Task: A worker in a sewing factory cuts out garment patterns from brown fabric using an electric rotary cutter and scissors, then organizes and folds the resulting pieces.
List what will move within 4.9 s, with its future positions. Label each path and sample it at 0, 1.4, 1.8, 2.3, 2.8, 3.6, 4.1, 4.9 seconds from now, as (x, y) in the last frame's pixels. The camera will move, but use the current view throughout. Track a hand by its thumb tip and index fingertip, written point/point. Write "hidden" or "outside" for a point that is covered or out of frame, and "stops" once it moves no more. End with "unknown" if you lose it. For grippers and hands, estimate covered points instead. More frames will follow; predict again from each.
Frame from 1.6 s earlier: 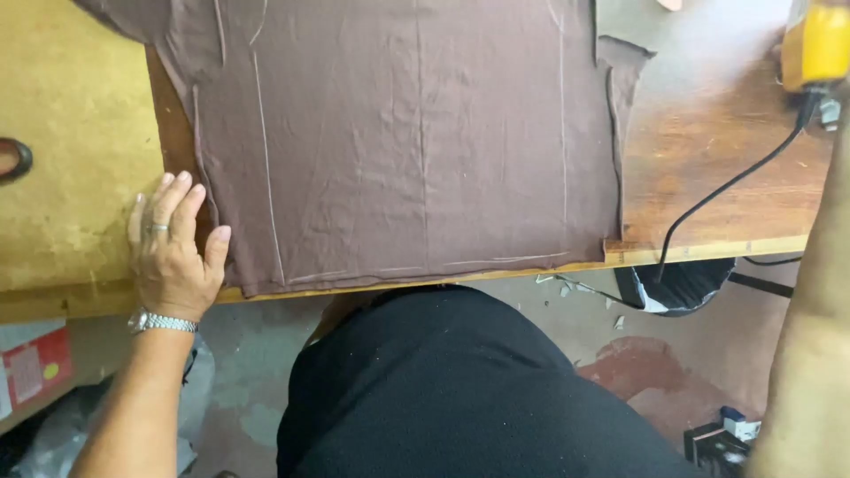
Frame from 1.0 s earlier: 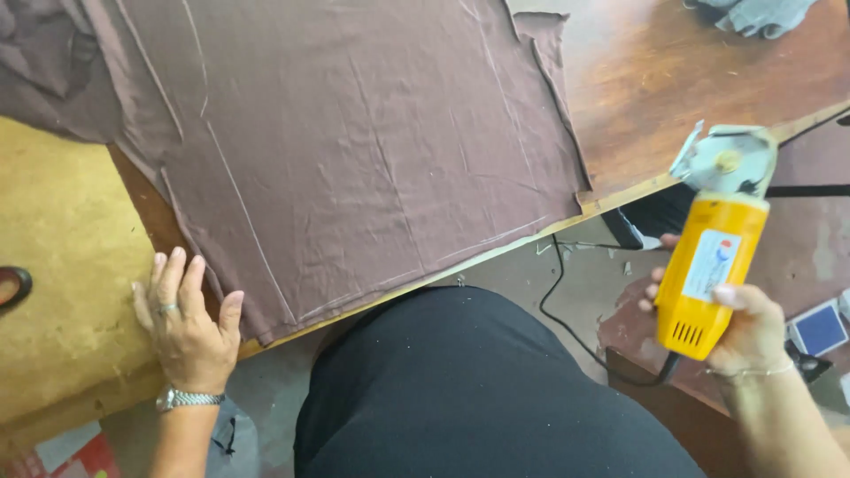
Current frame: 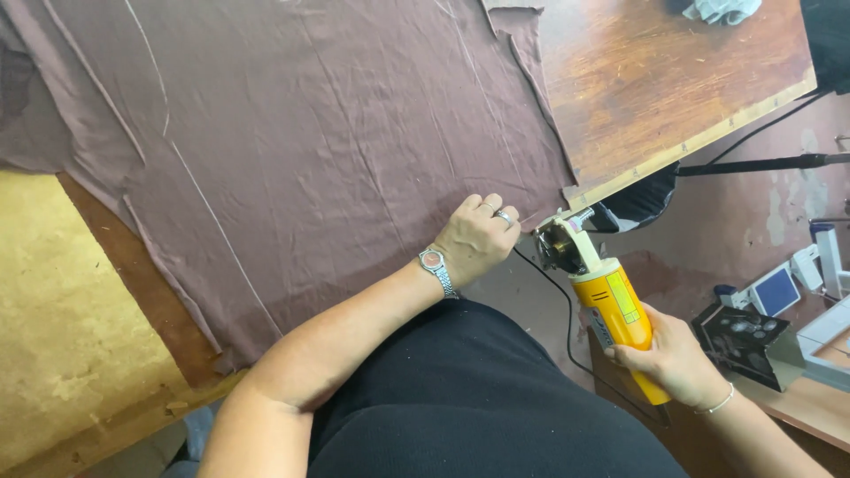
yellow electric rotary cutter: (608, 300) (580, 206) (559, 151) (524, 79) outside outside (783, 174) (656, 184)
chalk-marked brown fabric panel: (332, 119) (330, 104) stops
brown fabric offcut strip: hidden hidden hidden (368, 31) (368, 31) (368, 31) (529, 46) (557, 36)
left hand: (491, 213)/(498, 240) (496, 225)/(490, 242) (489, 225)/(488, 237) (495, 236)/(504, 230) (492, 241)/(500, 243) (491, 225)/(501, 229) (548, 71)/(548, 81) (521, 281)/(525, 282)
right hand: (608, 348)/(611, 323) (574, 249)/(585, 231) (556, 196)/(566, 179) (516, 129)/(533, 116) outside outside (818, 219)/(714, 171) (694, 220)/(662, 208)

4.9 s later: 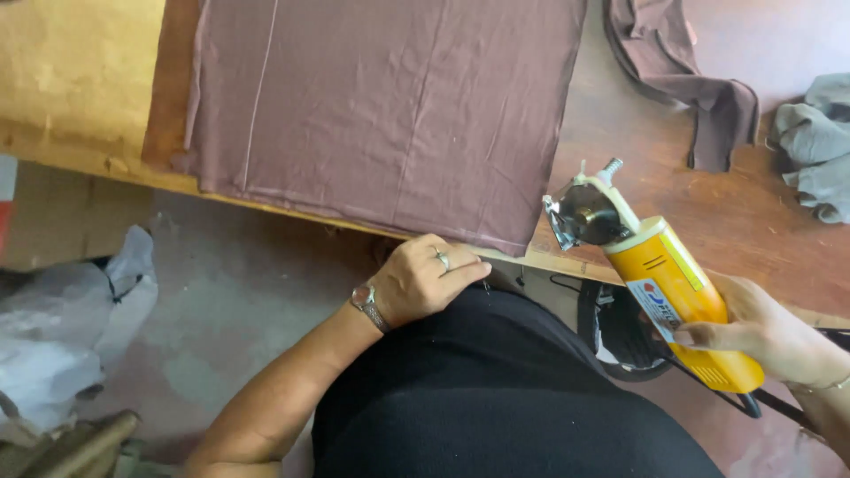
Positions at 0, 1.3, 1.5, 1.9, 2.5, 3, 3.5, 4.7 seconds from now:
yellow electric rotary cutter: (660, 285) (648, 236) (640, 238) (641, 236) (646, 234) (634, 234) (616, 227) (532, 208)
chalk-marked brown fabric panel: (392, 86) (475, 104) (470, 105) (465, 102) (467, 83) (464, 87) (464, 69) (424, 16)
left hand: (480, 267)/(483, 271) (507, 260)/(516, 273) (502, 264)/(516, 274) (507, 258)/(515, 273) (516, 242)/(516, 256) (502, 264)/(515, 281) (510, 265)/(517, 256) (516, 258)/(522, 252)
right hand: (674, 337)/(651, 313) (685, 281)/(653, 231) (679, 283)/(637, 228) (679, 284)/(635, 226) (681, 282)/(649, 233) (663, 277)/(645, 238) (644, 273)/(630, 232) (561, 254)/(550, 209)

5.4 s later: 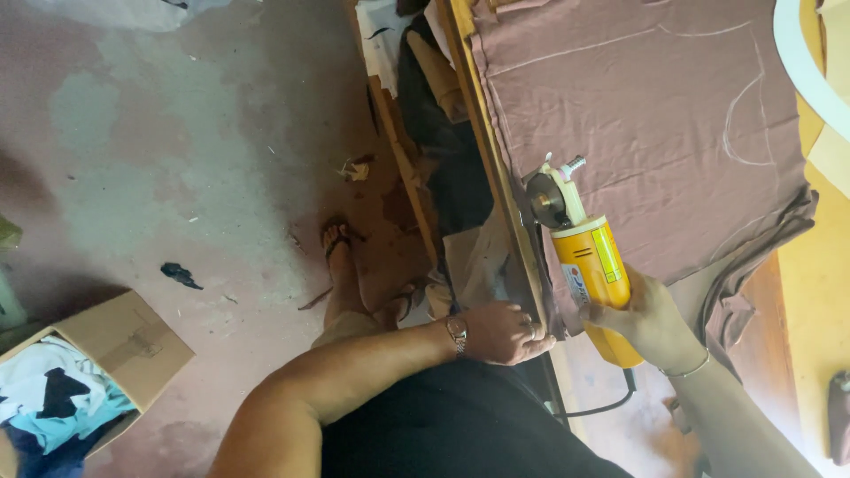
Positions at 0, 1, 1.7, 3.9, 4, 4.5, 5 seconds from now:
yellow electric rotary cutter: (588, 259) (563, 141) (620, 97) (525, 419) (507, 389) (509, 210) (498, 177)
thin brown fabric trimming: (531, 285) (532, 259) (485, 230) hidden hidden hidden hidden
left hand: (531, 342)/(554, 338) (525, 333)/(556, 342) (544, 333)/(534, 324) (442, 130)/(445, 136) (416, 62)/(422, 65) (479, 15)/(491, 31) outside
right hand: (585, 308)/(584, 285) (555, 194)/(557, 178) (626, 157)/(583, 124) outside/(513, 457) (471, 442)/(466, 397) (485, 245)/(455, 220) (465, 191)/(454, 186)

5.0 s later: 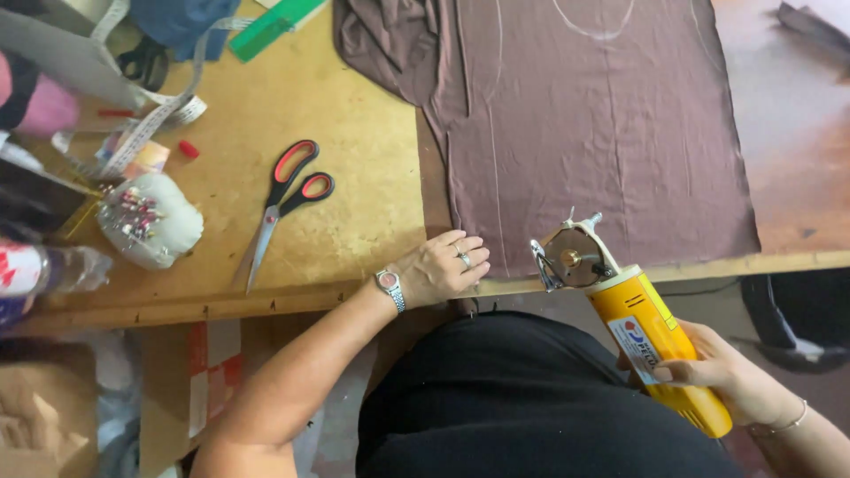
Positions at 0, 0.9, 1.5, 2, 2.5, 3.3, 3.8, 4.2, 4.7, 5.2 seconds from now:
yellow electric rotary cutter: (634, 319) (543, 375) (542, 347) (536, 305) (530, 250) (513, 158) (505, 147) (510, 144) (509, 160) (499, 181)
chalk-marked brown fabric panel: (598, 113) (584, 171) (580, 159) (591, 145) (601, 120) (606, 114) (600, 102) stops
left hand: (482, 259)/(480, 266) (467, 237)/(465, 253) (463, 235)/(464, 252) (477, 247)/(464, 251) (474, 250)/(469, 259) (474, 255)/(468, 257) (452, 148)/(442, 150) (483, 10)/(501, 22) outside (468, 121)/(470, 65)
right hand: (659, 372)/(625, 350) (516, 412)/(543, 393) (515, 384)/(542, 366) (511, 339)/(538, 326) (506, 285)/(530, 275) (491, 187)/(513, 186) (486, 180)/(502, 180) (490, 173)/(508, 177) (487, 189)/(504, 188) (472, 207)/(492, 210)

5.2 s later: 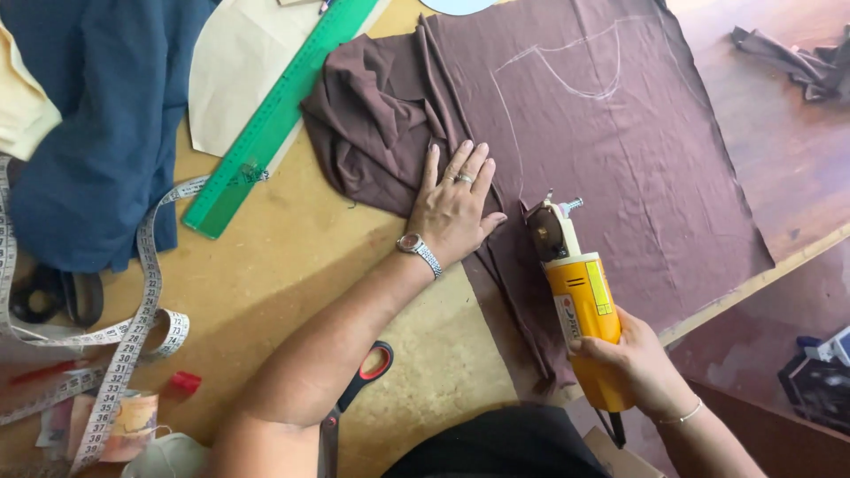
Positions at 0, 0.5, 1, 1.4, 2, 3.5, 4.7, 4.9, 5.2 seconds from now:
yellow electric rotary cutter: (579, 295) (558, 276) (555, 261) (554, 248) (556, 218) (538, 87) (613, 231) (739, 356) (834, 404)
chalk-marked brown fabric panel: (618, 166) (618, 166) (618, 166) (618, 166) (618, 166) (618, 166) (618, 166) (618, 166) (645, 175)
large crumpled brown fabric remnant: (382, 126) (382, 126) (382, 126) (382, 126) (382, 126) (382, 126) (363, 137) (379, 142) (395, 157)
right hand: (573, 340)/(574, 321) (530, 315)/(543, 302) (524, 295)/(540, 285) (524, 283)/(538, 272) (531, 259)/(545, 251) (521, 128)/(539, 123) (624, 278)/(598, 254) (754, 405)/(709, 370) (839, 442)/(800, 402)

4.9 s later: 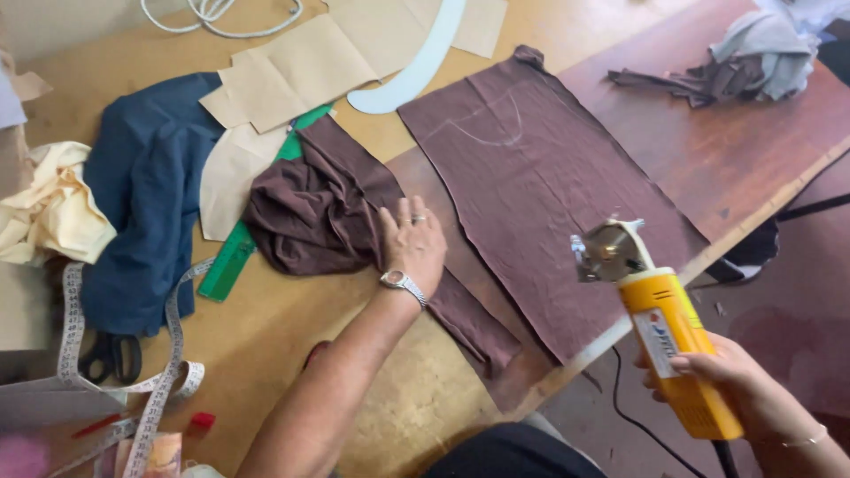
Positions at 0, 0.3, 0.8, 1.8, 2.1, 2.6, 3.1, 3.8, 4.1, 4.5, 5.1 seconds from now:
yellow electric rotary cutter: (659, 321) (783, 357) (839, 317) (821, 270) (771, 228) (738, 205) (725, 197) (711, 195) (702, 192) (690, 186) (671, 168)
chalk-marked brown fabric panel: (545, 193) (557, 195) (571, 194) (588, 221) stops
left hand: (431, 232)/(427, 210) (593, 342)/(590, 334) (613, 297)/(609, 297) (664, 301)/(665, 289) (651, 219)/(647, 199) (649, 225)/(630, 179) (646, 227)/(630, 164) (591, 184)/(610, 144) (581, 171)/(603, 137) (576, 167)/(599, 131) (561, 155)/(564, 103)
right hand: (676, 359)/(646, 342) (793, 390)/(761, 364) outside/(819, 328) (845, 301)/(811, 293) (801, 259)/(789, 247) (771, 230)/(758, 216) (758, 220)/(742, 210) (740, 218)/(732, 208) (730, 214)/(713, 206) (713, 209)/(691, 200) (679, 197)/(666, 188)

